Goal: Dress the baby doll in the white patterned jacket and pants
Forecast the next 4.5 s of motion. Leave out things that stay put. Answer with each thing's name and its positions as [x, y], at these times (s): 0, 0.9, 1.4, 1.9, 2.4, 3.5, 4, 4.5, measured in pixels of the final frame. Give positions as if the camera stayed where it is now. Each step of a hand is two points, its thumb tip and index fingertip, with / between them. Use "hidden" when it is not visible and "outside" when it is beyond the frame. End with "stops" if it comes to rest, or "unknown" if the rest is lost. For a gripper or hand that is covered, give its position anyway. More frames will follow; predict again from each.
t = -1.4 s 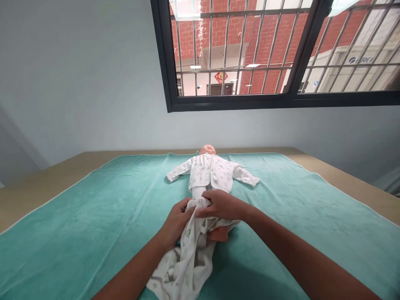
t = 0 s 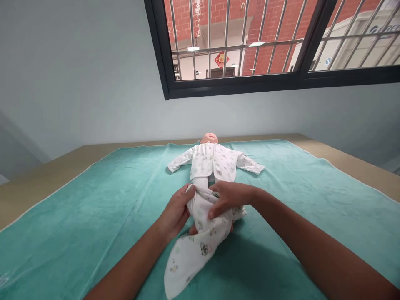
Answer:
white patterned baby pants: [201, 229] [205, 216] [204, 212] [203, 212] [214, 208] [206, 210] [198, 229] [194, 232]
baby doll: [212, 167] [212, 167] [212, 167] [212, 167] [212, 167] [212, 167] [219, 167] [222, 168]
left hand: [195, 184]/[203, 189] [197, 186]/[201, 184] [196, 186]/[202, 183] [198, 194]/[201, 187] [212, 204]/[210, 189] [198, 207]/[207, 191] [201, 222]/[199, 216] unknown
right hand: [212, 216]/[208, 207] [207, 204]/[203, 199] [203, 204]/[201, 199] [204, 207]/[200, 198] [207, 191]/[204, 190] [208, 204]/[202, 199] [204, 208]/[204, 197] [202, 211]/[196, 191]

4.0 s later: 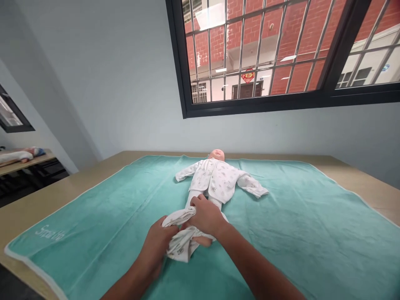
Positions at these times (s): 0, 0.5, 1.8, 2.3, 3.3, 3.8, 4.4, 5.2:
white patterned baby pants: [183, 237] [179, 238] [191, 223] [198, 222] [195, 225] [192, 217] [195, 227] [197, 217]
right hand: [189, 218]/[193, 209] [186, 220]/[187, 202] [194, 217]/[186, 202] [215, 188]/[215, 188] [212, 219]/[215, 218] [216, 215]/[212, 209] [205, 224]/[211, 219] [212, 201]/[221, 208]

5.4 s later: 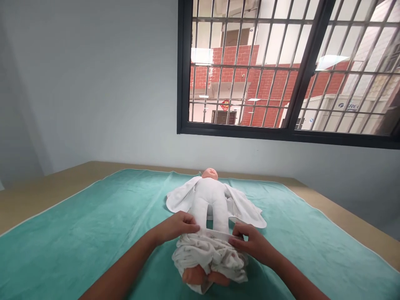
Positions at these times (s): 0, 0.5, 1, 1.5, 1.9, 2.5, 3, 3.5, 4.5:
white patterned baby pants: [210, 253] [210, 246] [213, 224] [212, 238] [212, 214] [211, 223] [211, 226] [213, 229] [215, 227]
left hand: [200, 228]/[194, 234] [195, 227]/[194, 225] [201, 197]/[199, 198] [202, 203]/[201, 195] [203, 184]/[199, 186] [200, 189]/[200, 192] [198, 208]/[202, 200] [199, 204]/[202, 201] [200, 199]/[199, 194]
right hand: [232, 238]/[241, 242] [232, 234]/[233, 235] [233, 203]/[233, 201] [228, 210]/[225, 194] [228, 191]/[224, 189] [227, 190]/[225, 191] [231, 204]/[227, 199] [229, 202]/[230, 201] [227, 198]/[228, 196]

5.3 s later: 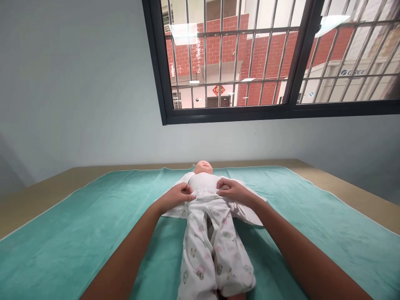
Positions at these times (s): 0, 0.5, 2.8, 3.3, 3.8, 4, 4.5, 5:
white patterned baby pants: [211, 235] [209, 220] [212, 225] [214, 229] [215, 233] stops
baby doll: [206, 198] [206, 198] [210, 191] [210, 194] [211, 199] stops
left hand: [196, 196]/[192, 195] [196, 177]/[191, 181] [198, 189]/[200, 196] [196, 191]/[199, 191] [195, 204]/[195, 199] [190, 239]/[190, 235] outside/[209, 295] outside
right hand: [219, 192]/[220, 191] [213, 174]/[217, 177] [221, 190]/[219, 193] [222, 191]/[222, 192] [224, 187]/[223, 192] [234, 200]/[233, 201] outside outside

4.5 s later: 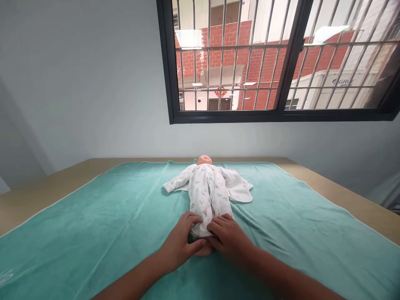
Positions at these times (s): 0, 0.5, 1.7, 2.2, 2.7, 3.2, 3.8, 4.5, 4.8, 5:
white patterned baby pants: [209, 198] [209, 198] [209, 205] [210, 202] [210, 196] [210, 198] [210, 210] [212, 201] [213, 203] [212, 206]
left hand: [205, 239]/[204, 224] [202, 235]/[204, 232] [185, 246]/[198, 241] [217, 243]/[217, 244] [221, 225]/[222, 225] [217, 247]/[229, 229] [176, 192]/[176, 189] [197, 188]/[201, 185] [202, 193]/[204, 184] [202, 194]/[203, 185]
right hand: [208, 236]/[213, 240] [209, 234]/[211, 232] [209, 267]/[207, 272] [233, 236]/[234, 230] [234, 225]/[234, 223] [238, 241]/[229, 240] [248, 195]/[248, 195] [221, 194]/[217, 194] stops

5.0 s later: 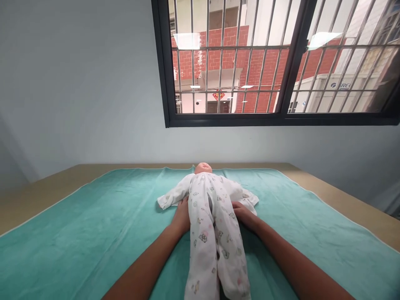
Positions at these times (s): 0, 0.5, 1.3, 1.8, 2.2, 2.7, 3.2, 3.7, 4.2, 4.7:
white patterned baby jacket: [208, 188] [207, 189] [207, 198] [203, 194] [201, 193] [207, 189] [204, 200] stops
left hand: [201, 211]/[201, 198] [185, 220]/[185, 223] [167, 203]/[164, 203] [165, 199]/[165, 206] [166, 199]/[170, 199] [216, 200]/[215, 210] [201, 170]/[202, 175] [206, 167]/[204, 172] stops
right hand: [224, 212]/[220, 214] [222, 217]/[219, 221] [254, 202]/[252, 205] [241, 177]/[235, 182] [203, 207]/[201, 207] [213, 197]/[208, 197] [204, 176]/[209, 180] [208, 169]/[207, 175] stops

